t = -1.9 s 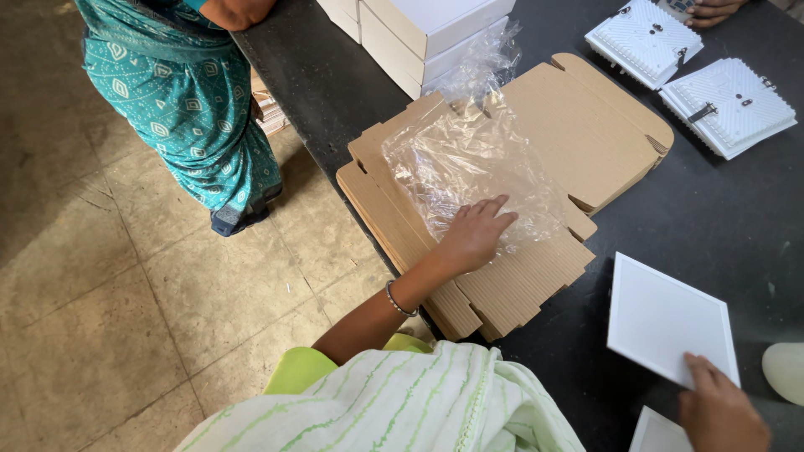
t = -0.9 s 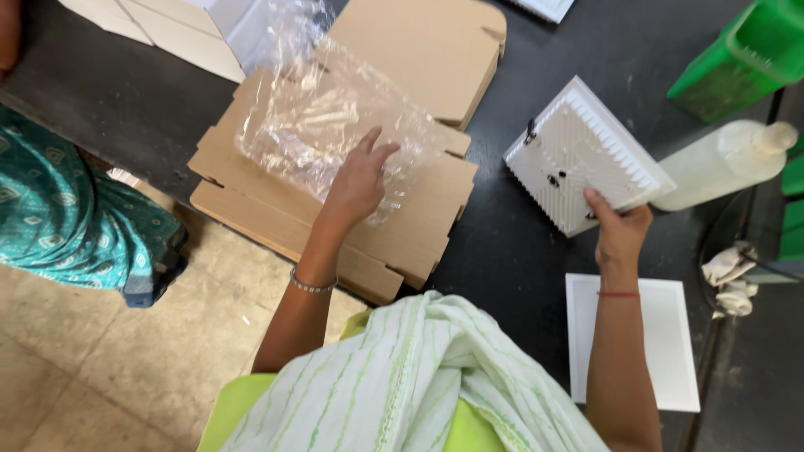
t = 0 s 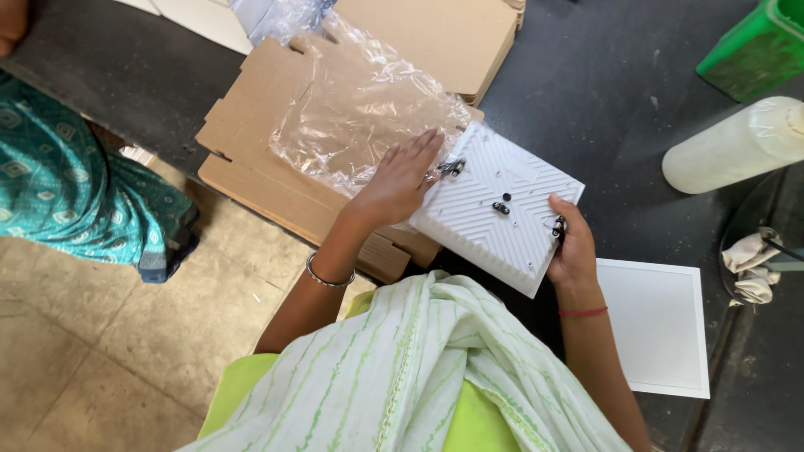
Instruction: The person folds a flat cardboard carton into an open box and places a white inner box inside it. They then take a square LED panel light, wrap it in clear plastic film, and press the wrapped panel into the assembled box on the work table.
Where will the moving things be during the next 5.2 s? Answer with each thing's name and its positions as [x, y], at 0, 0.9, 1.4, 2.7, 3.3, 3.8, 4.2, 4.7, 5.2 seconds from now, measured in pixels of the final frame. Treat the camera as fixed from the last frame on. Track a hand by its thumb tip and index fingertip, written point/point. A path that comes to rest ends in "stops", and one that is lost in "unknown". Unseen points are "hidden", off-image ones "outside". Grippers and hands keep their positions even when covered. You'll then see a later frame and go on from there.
square white LED panel light: [499, 207] [451, 171] [423, 153] [512, 283] [511, 297] [521, 303] stops
clear plastic bag: [364, 116] [428, 152] [434, 172] [529, 260] [524, 292] [531, 295] stops
left hand: [436, 176]/[438, 134] [503, 197]/[505, 155] [408, 242]/[407, 159] [490, 242]/[488, 238] [501, 236]/[508, 227] [507, 256]/[521, 242] [518, 258]/[525, 246] [581, 359]/[560, 261] [543, 268]/[542, 259]
right hand: [556, 198]/[541, 187] [507, 187]/[507, 164] [468, 169]/[458, 152] [555, 257]/[538, 244] [521, 270]/[510, 252] [530, 257]/[524, 249] [530, 254]/[522, 255] [529, 252]/[527, 259] [538, 257]/[530, 255]

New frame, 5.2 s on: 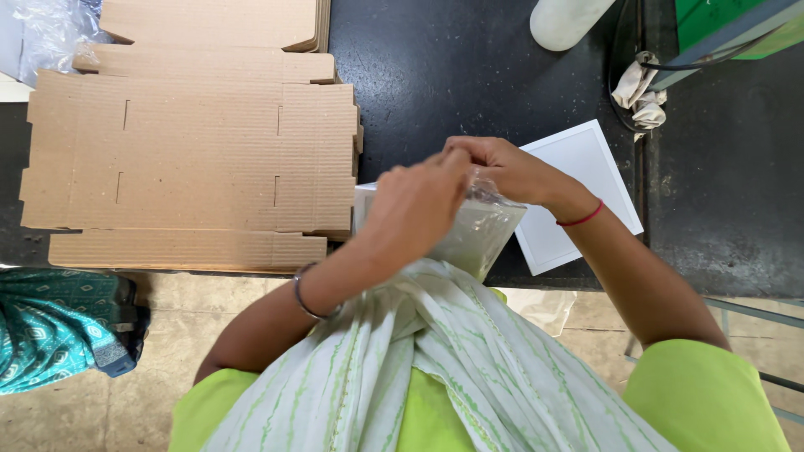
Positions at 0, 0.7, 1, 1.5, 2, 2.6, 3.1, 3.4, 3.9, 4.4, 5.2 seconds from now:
square white LED panel light: [446, 229] [454, 215] [448, 206] [468, 161] [460, 57] [461, 49] stops
clear plastic bag: [452, 221] [456, 210] [451, 201] [473, 159] [463, 55] stops
clear plastic bag: [55, 35] [55, 35] [55, 35] [55, 35] [55, 35] [55, 35] [55, 35] outside [142, 1] [306, 74] [373, 172]
left hand: [462, 184]/[457, 175] [429, 202]/[443, 189] [426, 193]/[431, 176] [353, 152]/[340, 116] [320, 165]/[290, 139] [321, 155]/[297, 130] [198, 56]/[120, 13] outside outside [187, 68]/[211, 72] [309, 189]/[293, 127]
right hand: [454, 175]/[447, 177] [447, 170]/[448, 174] [442, 190]/[449, 180] [505, 152]/[513, 144] [525, 68]/[522, 80] [550, 105]/[552, 92] [533, 121]/[528, 112] [512, 136]/[505, 129] [447, 134]/[441, 112] [434, 87]/[448, 70] [399, 181]/[377, 172]

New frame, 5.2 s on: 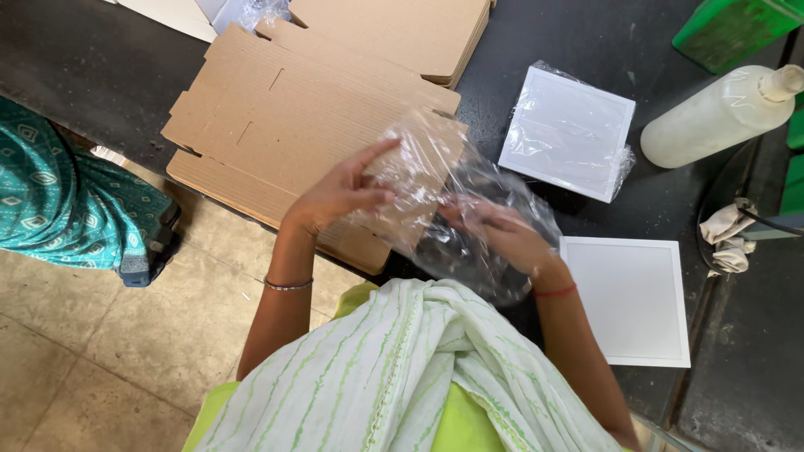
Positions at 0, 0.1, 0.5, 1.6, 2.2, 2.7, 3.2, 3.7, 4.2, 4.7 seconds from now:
square white LED panel light: [622, 301] [622, 301] [622, 301] [622, 301] [622, 305] [637, 282] [491, 222] [483, 219] [489, 213] [475, 215]
clear plastic bag: [452, 207] [466, 217] [399, 164] [371, 169] [366, 163] [348, 155] [331, 164] [322, 162] [322, 148] [317, 148]
left hand: [389, 199]/[396, 142] [399, 215]/[411, 149] [311, 132]/[298, 121] [386, 167]/[378, 137] [450, 233]/[430, 168] [415, 192]/[417, 157] [420, 205]/[416, 175] [426, 208]/[422, 178] [407, 207]/[411, 178] [411, 200]/[411, 168]
right hand: [468, 223]/[449, 207] [440, 215]/[428, 181] [387, 163]/[400, 91] [502, 313]/[507, 284] [563, 283]/[591, 255] [741, 274]/[729, 258] [565, 212]/[550, 193] [554, 218]/[545, 200] [566, 219]/[556, 200] [543, 225]/[537, 208]

